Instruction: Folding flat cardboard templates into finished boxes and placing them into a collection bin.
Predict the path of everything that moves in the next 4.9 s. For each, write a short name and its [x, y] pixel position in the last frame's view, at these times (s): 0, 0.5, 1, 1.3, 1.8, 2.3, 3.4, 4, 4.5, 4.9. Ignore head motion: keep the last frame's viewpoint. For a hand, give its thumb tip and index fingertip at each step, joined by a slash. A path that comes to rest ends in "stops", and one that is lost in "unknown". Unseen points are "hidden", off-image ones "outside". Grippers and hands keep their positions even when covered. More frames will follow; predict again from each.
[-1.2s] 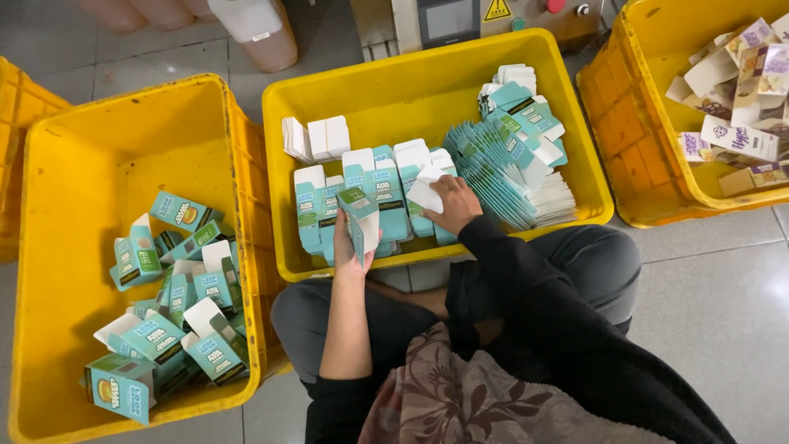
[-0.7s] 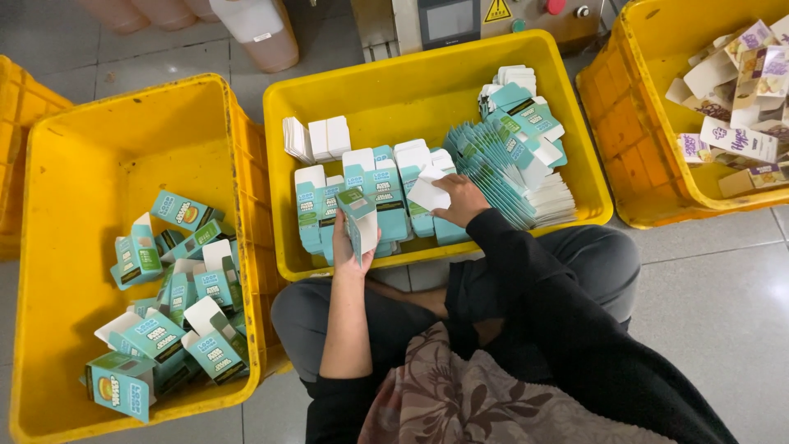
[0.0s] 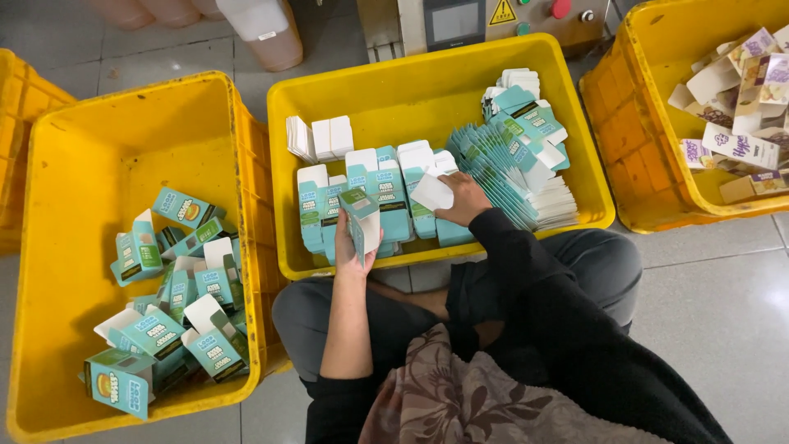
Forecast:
small white card insert: [430, 194] [429, 191] [423, 191] [419, 190] [378, 221] hidden hidden hidden hidden hidden
white square card: [434, 190] [445, 172] [440, 184] stops
left hand: [338, 204]/[363, 209] [343, 204]/[371, 208] [354, 205]/[377, 221] [344, 209]/[374, 211] [343, 214]/[362, 212] [348, 212]/[369, 213] stops
right hand: [437, 213]/[440, 178] [446, 185]/[447, 164] [407, 232]/[392, 197] [427, 209]/[419, 177] [396, 216]/[373, 225] [381, 221]/[374, 225] [370, 236]/[366, 230] [367, 223]/[356, 218] [374, 227]/[369, 231] [370, 226]/[365, 217]

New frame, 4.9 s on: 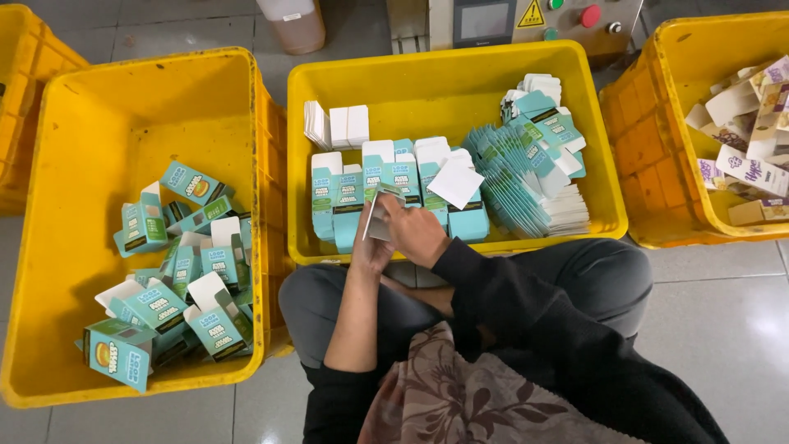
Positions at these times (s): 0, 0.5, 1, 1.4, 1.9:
opened teal carton box: [382, 212] [209, 262] [232, 329] stops
flat teal carton template: [544, 153] [544, 153] [542, 144] [474, 156] [420, 199]
left hand: [361, 199]/[385, 205] [182, 264]/[159, 271] [238, 264]/[175, 275] [416, 221]/[393, 191] [440, 207]/[422, 213]
right hand: [388, 217]/[384, 207] [471, 233]/[460, 230] [554, 162]/[556, 159] [522, 173]/[518, 174] [456, 218]/[452, 211]

